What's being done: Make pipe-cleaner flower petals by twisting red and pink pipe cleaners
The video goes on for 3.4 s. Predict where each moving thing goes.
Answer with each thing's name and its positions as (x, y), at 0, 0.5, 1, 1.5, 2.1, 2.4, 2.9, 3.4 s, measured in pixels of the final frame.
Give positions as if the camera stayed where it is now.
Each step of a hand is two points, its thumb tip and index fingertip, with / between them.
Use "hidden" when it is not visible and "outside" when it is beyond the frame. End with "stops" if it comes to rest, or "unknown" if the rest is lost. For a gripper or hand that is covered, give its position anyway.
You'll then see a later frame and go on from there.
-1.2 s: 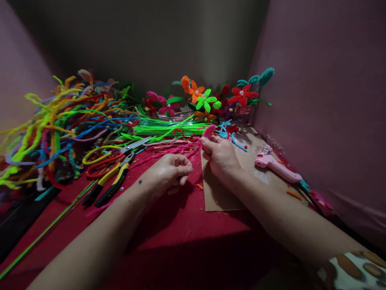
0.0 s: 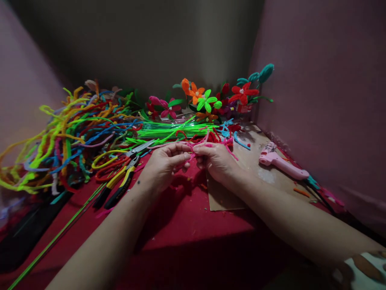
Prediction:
left hand: (193, 156)/(192, 149) (195, 156)/(194, 154) (191, 155)/(190, 153) (194, 155)/(191, 151) (193, 155)/(190, 152) (181, 147)/(178, 146) (133, 175)/(127, 176) (129, 180)/(121, 175)

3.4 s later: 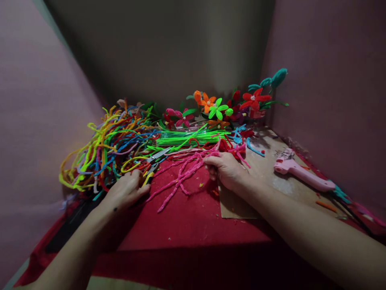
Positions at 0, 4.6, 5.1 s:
pink pipe cleaner with petal loop: (205, 160) (200, 166) (200, 164)
scissors with red and yellow handles: (145, 163) hidden (134, 172)
right hand: (204, 161)/(210, 166) (198, 172)/(200, 176) (199, 169)/(201, 170)

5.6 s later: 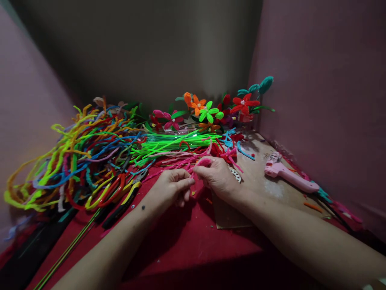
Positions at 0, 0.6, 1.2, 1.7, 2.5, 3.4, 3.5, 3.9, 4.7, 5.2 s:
pink pipe cleaner with petal loop: (197, 166) (191, 166) (192, 167) (194, 166) (196, 163) (198, 153) (203, 153) (209, 151) (200, 158) (195, 166)
left hand: (196, 180)/(191, 188) (193, 174)/(193, 186) (192, 174)/(192, 188) (195, 178)/(193, 186) (184, 173)/(187, 182) (202, 158)/(196, 163) (208, 156)/(202, 161) (215, 157)/(209, 162) (205, 158)/(199, 165) (137, 146)/(137, 146)
right hand: (195, 170)/(198, 174) (191, 165)/(191, 170) (190, 165)/(192, 173) (192, 165)/(198, 173) (193, 163)/(200, 168) (180, 202)/(183, 208) (181, 204)/(185, 210) (177, 209)/(177, 212) (176, 206)/(183, 205) (181, 198)/(183, 203)

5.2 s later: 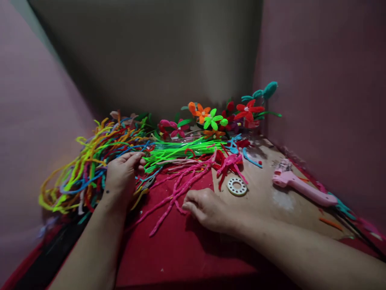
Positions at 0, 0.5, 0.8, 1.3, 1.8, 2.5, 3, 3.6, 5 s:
pink pipe cleaner with petal loop: (202, 172) (202, 172) (202, 172) (196, 173) (197, 176) (196, 173) (196, 176) stops
left hand: (145, 155)/(145, 155) (167, 185)/(167, 188) (166, 198)/(164, 204) (180, 194)/(175, 200) (190, 181)/(185, 189) (194, 181)/(194, 180) (190, 178)/(189, 185) (173, 169)/(174, 173) (194, 185)/(192, 190)
right hand: (185, 207)/(187, 212) (191, 200)/(190, 202) (193, 203)/(189, 205) (189, 179)/(183, 176) (211, 152)/(207, 156) (195, 173)/(196, 176) (192, 178)/(195, 182) (191, 181)/(195, 185) (193, 178)/(196, 182)

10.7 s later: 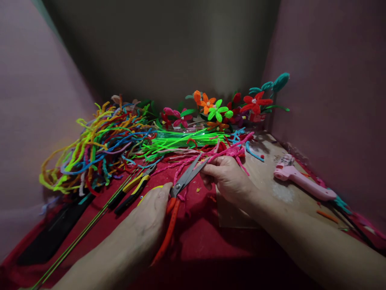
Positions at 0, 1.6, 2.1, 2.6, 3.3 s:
scissors with red and yellow handles: (174, 193) (173, 194) (164, 179) (157, 167) (156, 174)
left hand: (171, 204)/(181, 195) (165, 203)/(173, 193) unknown
right hand: (202, 169)/(203, 177) (201, 174)/(206, 176) (200, 169)/(204, 173) (208, 160)/(208, 165) (201, 158)/(202, 165)

